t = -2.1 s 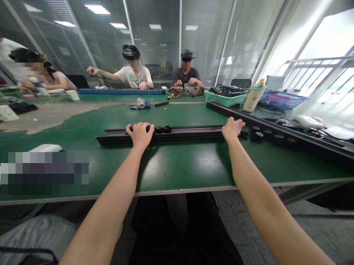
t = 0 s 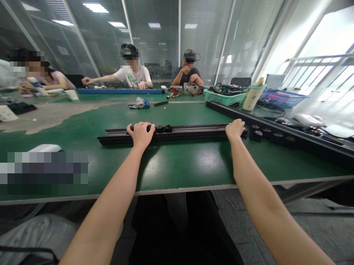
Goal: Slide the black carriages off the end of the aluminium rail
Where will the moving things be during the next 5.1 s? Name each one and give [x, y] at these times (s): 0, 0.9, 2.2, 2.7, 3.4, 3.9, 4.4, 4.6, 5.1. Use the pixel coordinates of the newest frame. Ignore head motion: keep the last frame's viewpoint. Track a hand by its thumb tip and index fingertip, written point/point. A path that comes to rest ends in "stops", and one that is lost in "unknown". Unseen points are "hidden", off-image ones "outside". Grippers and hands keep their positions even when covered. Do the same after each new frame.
right hand: [228, 123]/[234, 120] [226, 119]/[225, 114] [169, 131]/[162, 131] [171, 131]/[163, 131] [173, 131]/[165, 131] [172, 130]/[166, 132] [175, 130]/[168, 131] stops

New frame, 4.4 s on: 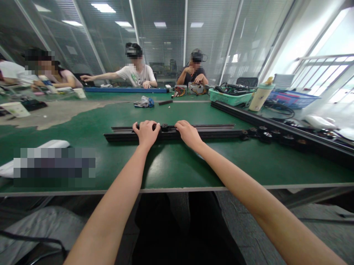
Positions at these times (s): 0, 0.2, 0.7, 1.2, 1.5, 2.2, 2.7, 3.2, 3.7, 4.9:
black wheeled carriage: [178, 128] [178, 128] [179, 129] [181, 128] [182, 128] [183, 128] [185, 128] [186, 128] [186, 128] [188, 127]
right hand: [180, 128]/[173, 130] [180, 129]/[173, 130] [181, 129]/[174, 130] [183, 128]/[176, 131] [182, 128]/[176, 130] [183, 126]/[179, 130] [184, 126]/[181, 130] [185, 126]/[181, 130] [186, 126]/[182, 130] [188, 126]/[184, 130]

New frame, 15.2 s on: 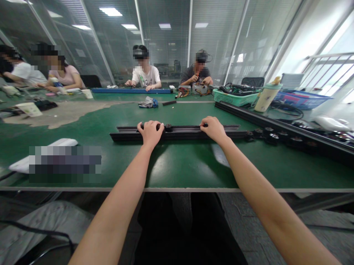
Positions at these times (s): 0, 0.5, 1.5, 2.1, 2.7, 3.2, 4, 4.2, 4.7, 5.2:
right hand: [202, 127]/[200, 129] [202, 127]/[200, 129] [204, 127]/[202, 128] [205, 127]/[203, 128] [205, 126]/[202, 128] [206, 126]/[203, 128] [208, 125]/[204, 128] stops

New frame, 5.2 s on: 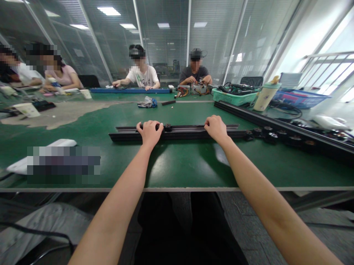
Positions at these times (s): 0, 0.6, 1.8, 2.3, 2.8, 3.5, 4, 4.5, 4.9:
right hand: [209, 125]/[204, 127] [210, 125]/[206, 127] [212, 125]/[208, 127] [212, 125]/[208, 126] [213, 125]/[209, 126] stops

